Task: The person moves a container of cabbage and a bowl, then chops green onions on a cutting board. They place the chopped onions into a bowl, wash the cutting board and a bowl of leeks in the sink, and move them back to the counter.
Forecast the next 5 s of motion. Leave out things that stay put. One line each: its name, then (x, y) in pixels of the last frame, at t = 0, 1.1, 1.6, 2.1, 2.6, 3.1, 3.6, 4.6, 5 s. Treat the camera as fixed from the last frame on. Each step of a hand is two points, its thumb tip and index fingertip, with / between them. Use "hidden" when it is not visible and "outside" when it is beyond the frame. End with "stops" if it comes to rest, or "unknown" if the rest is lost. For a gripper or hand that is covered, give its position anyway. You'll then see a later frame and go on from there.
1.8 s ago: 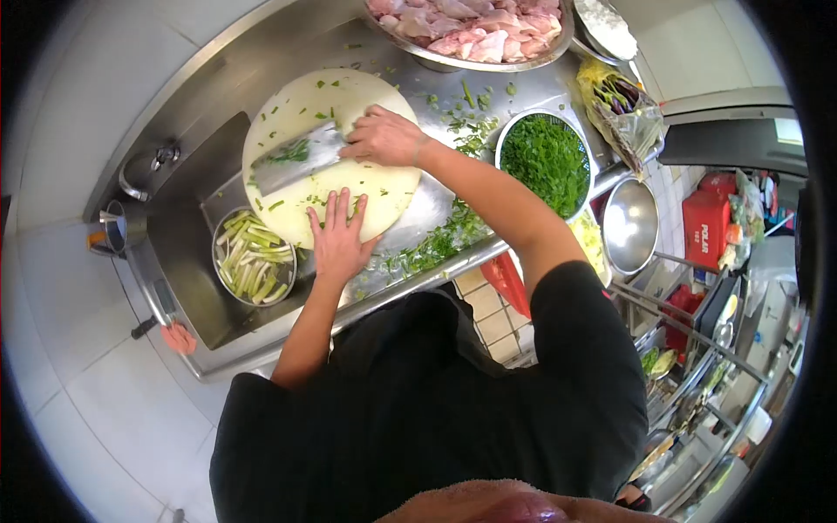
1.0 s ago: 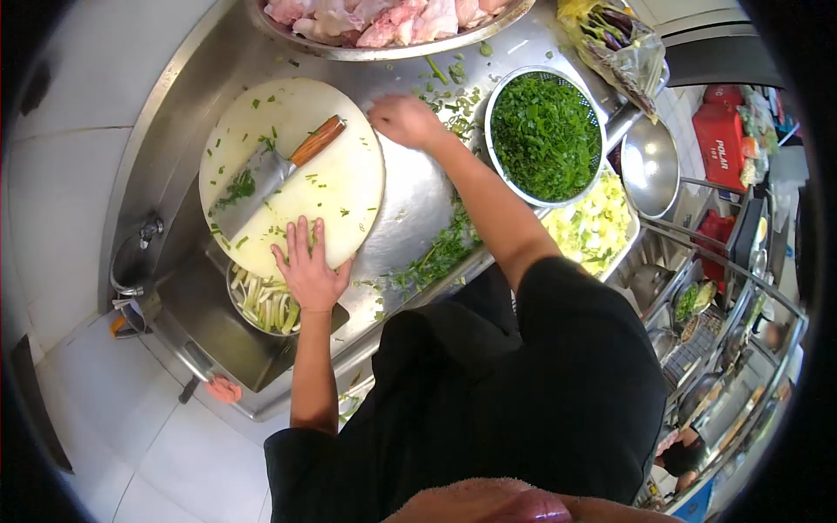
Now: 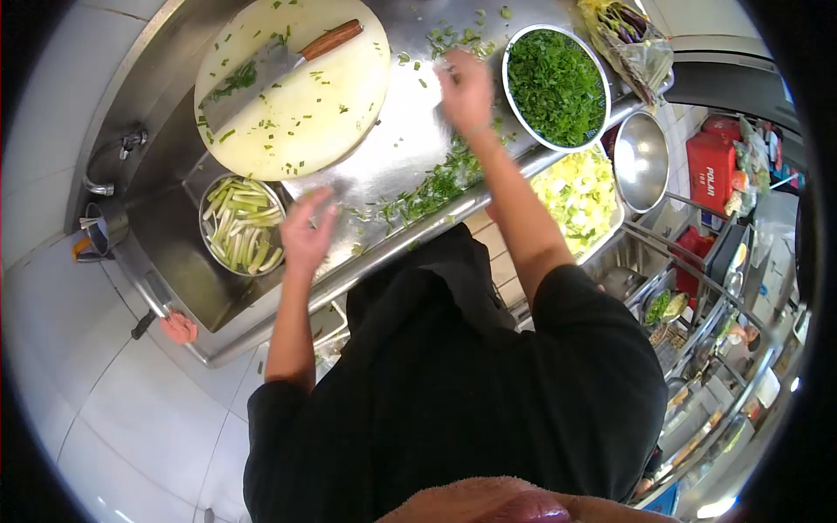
large metal colander of chopped green onions: (556, 88) (556, 88) (556, 88) (556, 88) (556, 88) (556, 88) (556, 88) (596, 151) (637, 285)
pile of loose chopped green onions: (438, 186) (451, 176) (431, 183) (331, 232) (324, 218) (596, 76) (586, 84) hidden hidden
left hand: (334, 210)/(326, 191) (390, 211)/(387, 207) (314, 272)/(306, 267) (312, 216)/(309, 211) (345, 164)/(357, 149) (592, 66)/(588, 57) (562, 68)/(577, 50) (556, 138)/(554, 124) (626, 274)/(630, 262)
right hand: (437, 72)/(450, 56) (500, 169)/(496, 111) (474, 175)/(443, 125) (340, 242)/(311, 212) (321, 211)/(314, 204) (607, 82)/(605, 67) (615, 111)/(614, 102) (612, 330)/(619, 323) (657, 343)/(665, 336)

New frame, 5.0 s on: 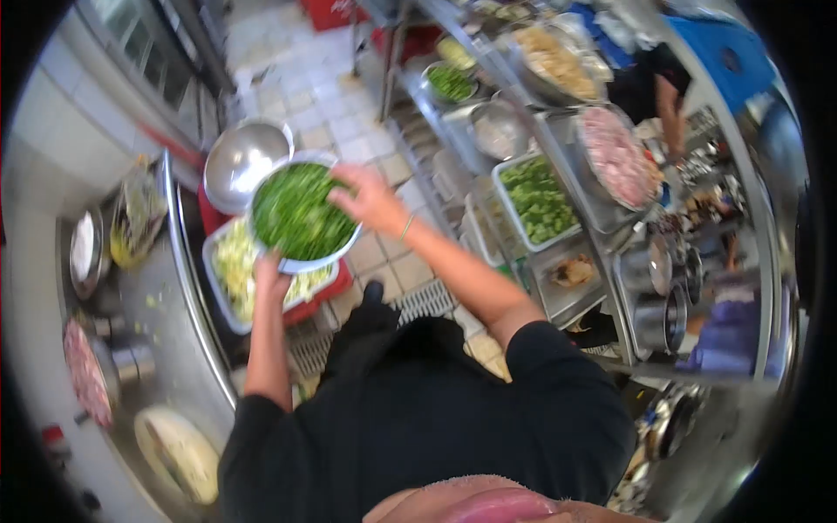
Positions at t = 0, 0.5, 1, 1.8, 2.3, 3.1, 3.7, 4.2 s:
large metal colander of chopped green onions: (305, 211) (397, 121) (399, 102) (407, 77) (444, 86) (434, 81) stops
small metal bowl of chopped greens: (450, 82) (450, 82) (450, 82) (464, 78) (465, 69) (446, 67) stops
left hand: (279, 243)/(277, 230) (374, 141)/(372, 130) (382, 116)/(380, 112) (390, 86)/(389, 82) (426, 95)/(423, 94) (433, 59)/(431, 58) (350, 112)/(350, 125) (338, 397)/(336, 401)
right hand: (332, 196)/(333, 173) (380, 123)/(384, 99) (420, 68)/(420, 62) (472, 103)/(473, 103) (479, 92)/(479, 91) (465, 92)/(463, 96) (417, 122)/(421, 124) (348, 182)/(348, 186)

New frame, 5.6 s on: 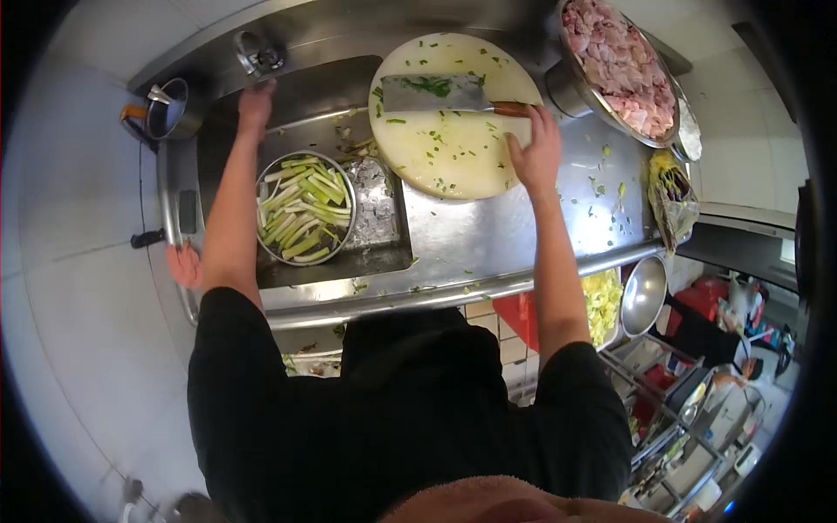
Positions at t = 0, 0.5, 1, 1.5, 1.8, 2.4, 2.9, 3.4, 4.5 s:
cleaver with wooden handle: (451, 95) (443, 140) (412, 165) (472, 119) (464, 116) stops
small clump of chopped green onions: (429, 86) (409, 125) (380, 117) (347, 195) (509, 277) (573, 411) hidden hidden hidden
left hand: (273, 82)/(270, 88) (443, 139)/(422, 83) (398, 110)/(383, 116) (368, 173)/(367, 193) (537, 293)/(531, 290) (555, 365)/(556, 361) (471, 349)/(464, 348) (442, 340)/(435, 335) (252, 56)/(255, 58)
right hand: (512, 132)/(526, 124) (478, 171)/(478, 164) (473, 192)/(472, 184) (502, 168)/(506, 170) (535, 267)/(515, 265) (585, 412)/(583, 413) (613, 448)/(612, 443) (608, 360)/(605, 354) (476, 167)/(475, 177)

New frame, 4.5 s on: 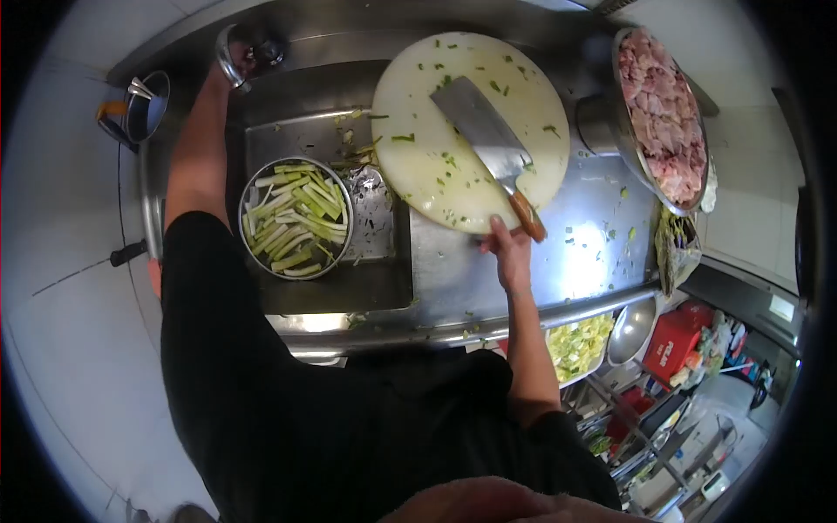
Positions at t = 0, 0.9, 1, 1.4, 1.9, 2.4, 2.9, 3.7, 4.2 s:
cleaver with wooden handle: (489, 141) (489, 141) (451, 114) (552, 179) (574, 244) (520, 123) (409, 132) (558, 209) (519, 142)
round white cutting board: (471, 132) (443, 108) stops
curved metal faucet: (230, 55) (285, 7) stops
left hand: (247, 46)/(251, 48) (355, 74)/(342, 53) (366, 76)/(349, 49) (496, 87)/(496, 50) (496, 69)/(498, 40) (346, 120)/(338, 106) (317, 133)/(333, 127) (527, 104)/(522, 66) (318, 119)/(293, 104)
right hand: (497, 215)/(491, 222) (467, 220)/(484, 209) (481, 198)/(496, 180) (535, 257)/(543, 252) (548, 298)/(550, 303) (542, 198)/(551, 171) (449, 215)/(446, 192) (544, 272)/(555, 253) (516, 219)/(527, 196)

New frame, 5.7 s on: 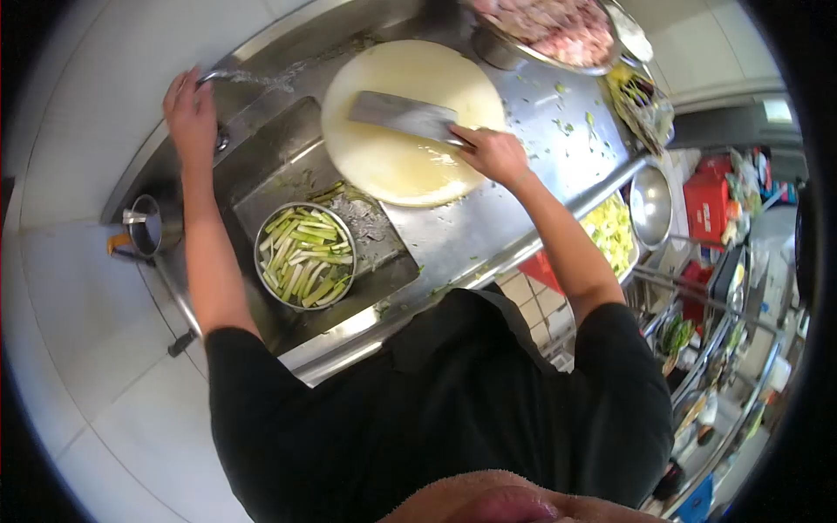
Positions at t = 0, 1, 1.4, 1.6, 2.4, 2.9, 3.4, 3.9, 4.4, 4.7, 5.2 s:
cleaver with wooden handle: (411, 119) (400, 99) outside outside outside stops
round white cutting board: (413, 123) (413, 123) (413, 123) (413, 123) (414, 110) (407, 91) stops
curved metal faucet: (209, 78) (300, 54) (300, 54) (300, 54) (300, 54) (300, 54) hidden hidden hidden (194, 103) (187, 139)
bunch of green vegetable scraps: (565, 126) (565, 126) (559, 136) (553, 134) (537, 133) (532, 186) (482, 201) (320, 290) hidden hidden hidden
left hand: (208, 83)/(205, 70) (440, 86)/(436, 73) outside outside (458, 155)/(446, 136) (519, 177)/(514, 163) (535, 216)/(534, 199) (321, 269)/(317, 274) unknown
right hand: (459, 149)/(452, 128) (537, 143)/(540, 118) (542, 142)/(544, 123) (542, 130)/(542, 118) (541, 84)/(536, 78) (560, 167)/(553, 134) (537, 212)/(518, 163) (482, 177)/(477, 165) unknown

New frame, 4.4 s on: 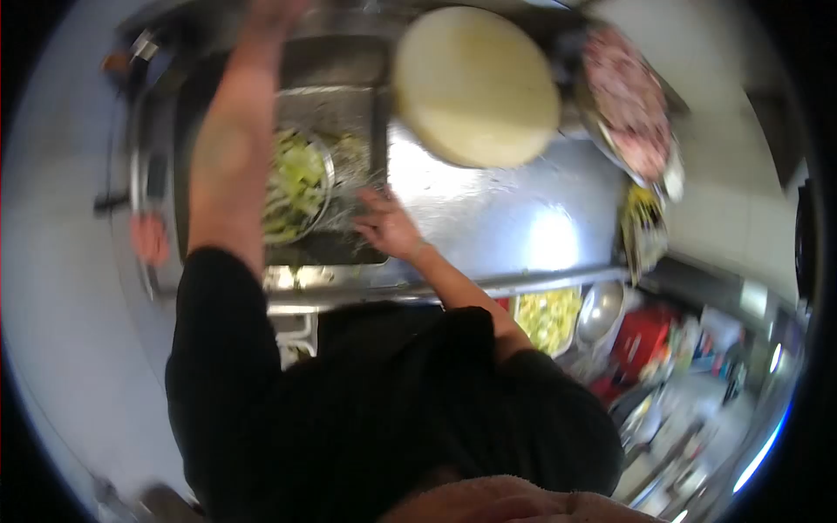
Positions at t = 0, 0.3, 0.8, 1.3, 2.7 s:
curved metal faucet: hidden outside outside (238, 18) (238, 18)

